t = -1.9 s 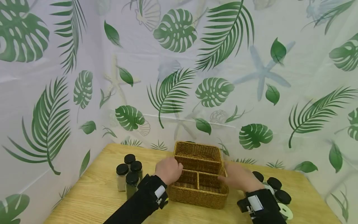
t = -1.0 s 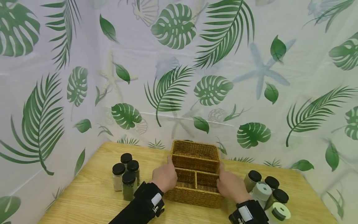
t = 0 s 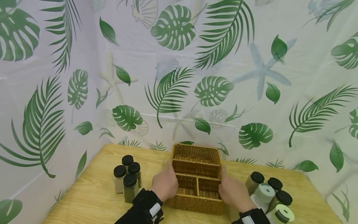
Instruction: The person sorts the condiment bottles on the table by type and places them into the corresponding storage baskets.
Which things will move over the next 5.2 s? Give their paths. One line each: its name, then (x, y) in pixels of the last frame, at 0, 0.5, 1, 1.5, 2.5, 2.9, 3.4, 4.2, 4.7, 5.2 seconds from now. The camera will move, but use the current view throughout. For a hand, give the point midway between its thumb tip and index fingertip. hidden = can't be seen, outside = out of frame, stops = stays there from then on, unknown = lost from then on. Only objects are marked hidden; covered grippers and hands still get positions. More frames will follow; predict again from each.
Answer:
wicker divided basket: (196, 178) (196, 184) (197, 192) (197, 195) stops
white shaker with pale blue cap: (262, 197) (262, 197) (262, 197) (262, 197) (262, 197) (262, 197) (262, 197) (253, 197) (252, 196) (247, 184)
left hand: (178, 165) (177, 172) (178, 178) (176, 183) stops
right hand: (223, 170) (223, 178) (226, 187) (226, 192) (227, 191) (242, 174) (260, 171) (260, 182) (258, 183) (251, 171)

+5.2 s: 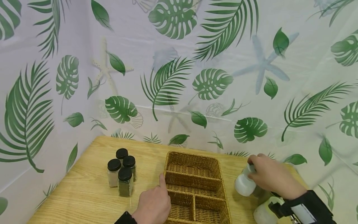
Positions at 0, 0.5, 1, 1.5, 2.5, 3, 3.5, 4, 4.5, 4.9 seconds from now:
white shaker with pale blue cap: (247, 180) (235, 166) (215, 158) (195, 160) (184, 164) (184, 164) stops
right hand: (247, 166) (236, 151) (217, 145) (198, 147) (187, 153) (187, 152) (193, 149) (211, 151) (233, 160) (248, 174)

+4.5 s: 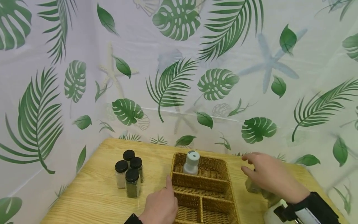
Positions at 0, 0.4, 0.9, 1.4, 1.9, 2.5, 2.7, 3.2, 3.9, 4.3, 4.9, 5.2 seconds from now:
white shaker with light green cap: (277, 214) (277, 214) (277, 214) (277, 214) (278, 215) (276, 213) (274, 212) (267, 199) (255, 183) (247, 175) (232, 164) (223, 162)
right hand: (241, 161) (257, 176) (269, 187) (272, 193) (272, 200) (272, 198) (270, 195) (265, 184) (253, 169) (245, 161) (231, 151) (224, 149)

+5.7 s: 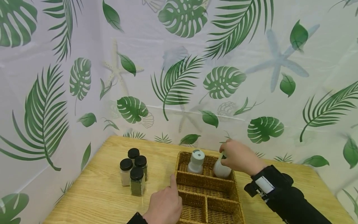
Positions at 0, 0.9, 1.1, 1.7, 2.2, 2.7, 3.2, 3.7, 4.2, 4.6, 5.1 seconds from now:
right hand: (224, 154) (219, 158) (218, 158) (218, 156) (223, 157) (229, 157) (239, 157) (250, 160) (257, 165) (260, 165) (261, 166)

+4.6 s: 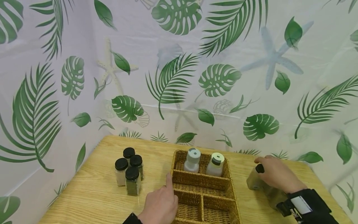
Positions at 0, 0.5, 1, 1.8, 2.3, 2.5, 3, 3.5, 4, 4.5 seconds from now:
black-lidded jar of brown spice: (256, 177) (255, 177) (254, 177) (252, 172) (240, 169) (234, 167) (213, 168) (195, 175) (186, 178) (181, 179)
right hand: (255, 163) (256, 164) (256, 164) (251, 158) (241, 154) (235, 153) (216, 155) (197, 162) (188, 167) (183, 170)

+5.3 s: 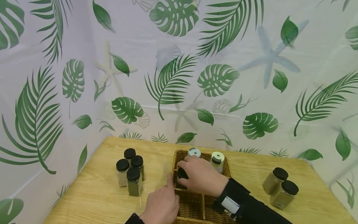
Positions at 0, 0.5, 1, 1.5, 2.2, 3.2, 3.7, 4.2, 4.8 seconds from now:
right hand: (184, 168) (196, 163) (221, 160) (240, 161) (265, 166) (278, 178) (279, 179) (279, 180) (273, 175)

